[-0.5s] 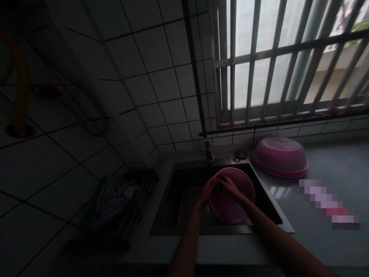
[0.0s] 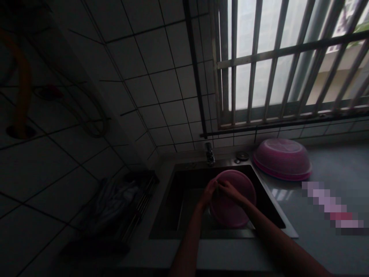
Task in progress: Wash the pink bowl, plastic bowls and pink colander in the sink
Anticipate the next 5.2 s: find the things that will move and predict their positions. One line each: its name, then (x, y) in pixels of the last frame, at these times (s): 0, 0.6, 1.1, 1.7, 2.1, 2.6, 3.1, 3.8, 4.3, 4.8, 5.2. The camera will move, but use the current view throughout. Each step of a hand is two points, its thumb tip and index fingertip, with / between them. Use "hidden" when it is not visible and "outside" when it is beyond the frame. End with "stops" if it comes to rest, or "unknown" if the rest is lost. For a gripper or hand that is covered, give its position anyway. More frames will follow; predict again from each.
dark green sponge: (217, 189) (214, 198) (214, 198) (215, 197) (214, 196) (218, 188) (219, 186) (214, 199) (215, 198) (215, 195) (216, 195)
right hand: (215, 187)/(214, 188) (212, 192)/(212, 194) (212, 194)/(212, 195) (212, 191)/(213, 194) (214, 193)/(213, 193) (217, 187)/(216, 187) (216, 184)/(215, 185) (212, 194)/(212, 194) (213, 192)/(212, 192) stops

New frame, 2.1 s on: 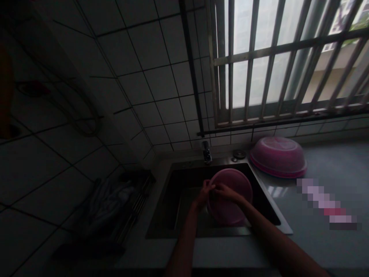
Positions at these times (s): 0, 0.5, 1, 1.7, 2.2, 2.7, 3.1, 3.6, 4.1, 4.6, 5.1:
dark green sponge: (212, 195) (216, 186) (216, 185) (211, 197) (212, 197) (212, 194) (214, 194) (213, 195) (212, 194) (214, 187) (216, 184)
right hand: (211, 192)/(210, 192) (214, 186)/(213, 185) (213, 183)/(212, 183) (209, 193)/(209, 193) (210, 191)/(209, 190) (211, 187)/(210, 188) (211, 190)/(210, 190) (210, 190)/(209, 190) (210, 188)/(210, 189) (212, 184)/(211, 185) unknown

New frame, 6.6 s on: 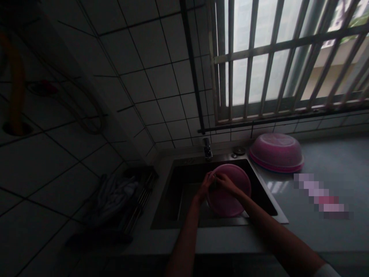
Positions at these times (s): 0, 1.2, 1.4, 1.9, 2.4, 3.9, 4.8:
dark green sponge: (214, 181) (214, 184) (212, 191) stops
right hand: (214, 178)/(212, 179) (212, 183)/(210, 183) (211, 185)/(210, 185) (210, 187)/(209, 187) (210, 188)/(209, 187) (210, 184)/(209, 185) (211, 182)/(210, 183)

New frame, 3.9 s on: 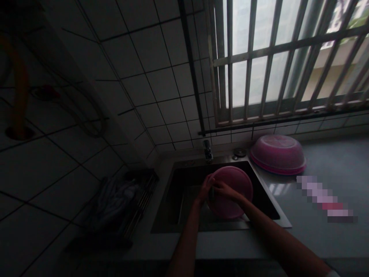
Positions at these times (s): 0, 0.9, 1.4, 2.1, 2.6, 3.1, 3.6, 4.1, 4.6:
dark green sponge: (212, 192) (212, 191) (211, 192) (218, 178) (218, 178) (219, 180) (218, 178) (217, 180) (214, 187)
right hand: (211, 187)/(210, 188) (211, 185)/(211, 186) (211, 184)/(210, 186) (217, 177)/(216, 179) (216, 177)/(214, 178) (218, 176)/(216, 178) (216, 177)/(215, 178) (215, 179)/(214, 180) (211, 185)/(210, 186)

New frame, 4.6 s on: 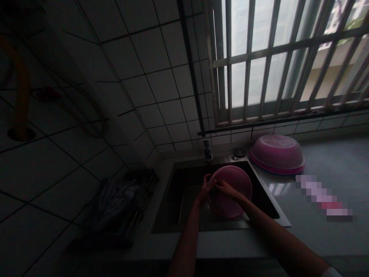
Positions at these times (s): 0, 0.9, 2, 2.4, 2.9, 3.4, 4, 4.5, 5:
dark green sponge: (214, 187) (217, 180) (219, 177) (217, 181) (216, 184) (215, 184) (218, 179) (216, 181) (219, 178)
right hand: (211, 185)/(210, 186) (215, 180)/(214, 181) (218, 175)/(217, 177) (215, 179)/(214, 180) (214, 182)/(212, 182) (214, 183)/(212, 183) (216, 178)/(214, 179) (215, 179)/(214, 180) (218, 175)/(216, 177)

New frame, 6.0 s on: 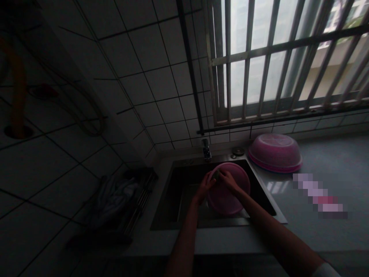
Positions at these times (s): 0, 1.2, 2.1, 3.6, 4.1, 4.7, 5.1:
dark green sponge: (217, 176) (213, 187) (212, 185) (213, 191) (212, 192) (217, 177) (217, 176)
right hand: (215, 174)/(213, 176) (210, 185)/(210, 185) (211, 182)/(210, 183) (211, 185)/(209, 184) (210, 189)/(210, 188) (215, 177)/(214, 178) (217, 174)/(217, 176)

